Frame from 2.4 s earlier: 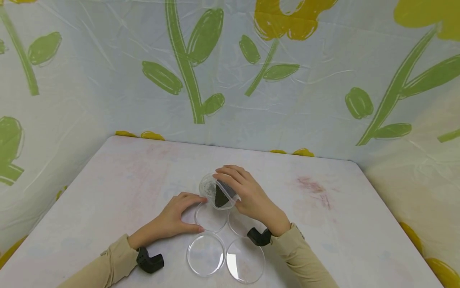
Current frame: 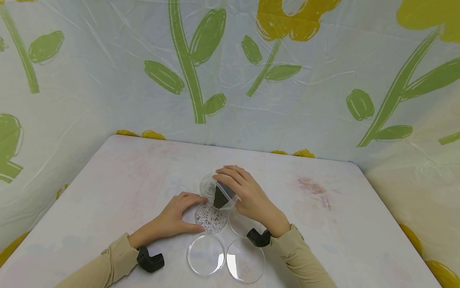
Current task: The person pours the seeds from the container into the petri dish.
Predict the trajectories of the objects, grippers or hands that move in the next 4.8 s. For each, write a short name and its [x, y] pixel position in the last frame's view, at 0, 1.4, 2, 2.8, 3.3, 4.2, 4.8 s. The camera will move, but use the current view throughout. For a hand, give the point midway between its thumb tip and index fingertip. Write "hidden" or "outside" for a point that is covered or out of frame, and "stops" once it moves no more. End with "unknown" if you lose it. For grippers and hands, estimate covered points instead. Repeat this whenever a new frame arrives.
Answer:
clear plastic seed container: hidden [224, 192] [227, 191] [250, 169] [266, 166] [266, 170] [265, 171]

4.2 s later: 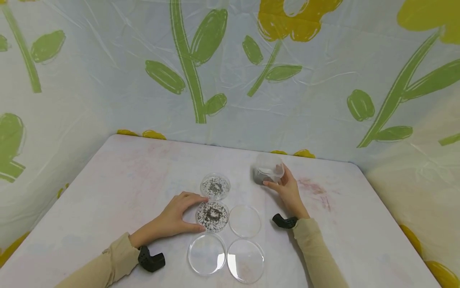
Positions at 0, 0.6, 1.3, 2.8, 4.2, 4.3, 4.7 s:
clear round petri dish lid: [245, 221] [245, 221] [245, 221] [242, 215] [214, 211] [211, 211] [208, 212]
right hand: [279, 171] [284, 200] [259, 221] [252, 207] [214, 208] [212, 209] [208, 215]

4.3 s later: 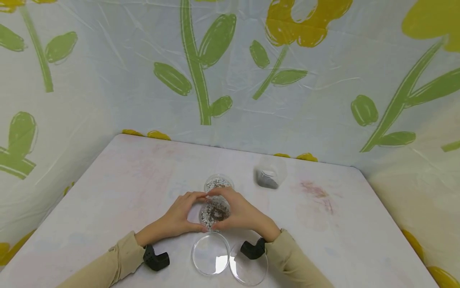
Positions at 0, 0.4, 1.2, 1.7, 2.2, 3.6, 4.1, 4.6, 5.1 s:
clear plastic seed container: [270, 173] [270, 173] [270, 173] [270, 173] [270, 173] [271, 172] [273, 164] [268, 168] [258, 181]
left hand: [215, 213] [214, 211] [214, 210] [208, 210] [204, 235] [214, 255] stops
right hand: [217, 210] [213, 215] [212, 219] [221, 206] [276, 162] [283, 169] [283, 163] [278, 167] [267, 182]

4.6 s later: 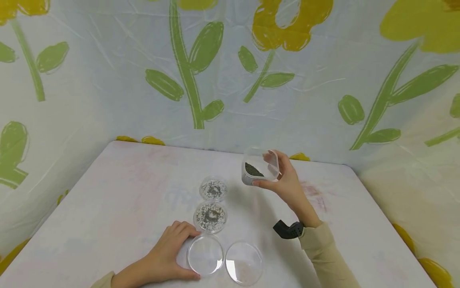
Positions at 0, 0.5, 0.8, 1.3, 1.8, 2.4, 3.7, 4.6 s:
clear plastic seed container: [259, 168] [250, 181] [243, 191] [231, 205] [222, 218] [221, 223] [219, 226] [217, 228]
right hand: [269, 167] [259, 182] [252, 191] [240, 203] [231, 213] [227, 219] stops

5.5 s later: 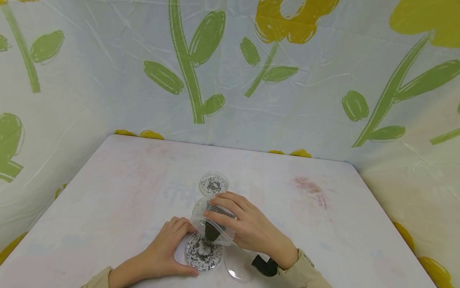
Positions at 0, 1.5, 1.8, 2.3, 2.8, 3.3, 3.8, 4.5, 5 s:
clear plastic seed container: [217, 224] [225, 210] [238, 192] [254, 171] [255, 175] stops
right hand: [228, 216] [235, 207] [247, 193] [264, 171] [265, 174] [273, 171] [285, 170] [258, 247] [252, 259]

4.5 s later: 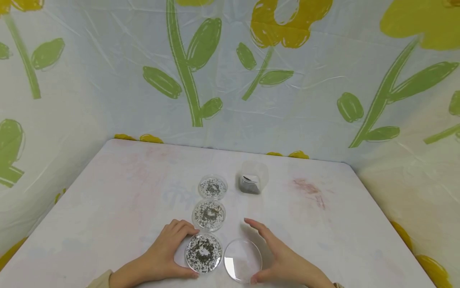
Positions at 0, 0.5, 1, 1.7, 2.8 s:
clear round petri dish lid: [243, 261] [243, 259] [242, 255] [228, 248] [201, 251]
right hand: [256, 247] [251, 259] [249, 255] [238, 244] [200, 254]

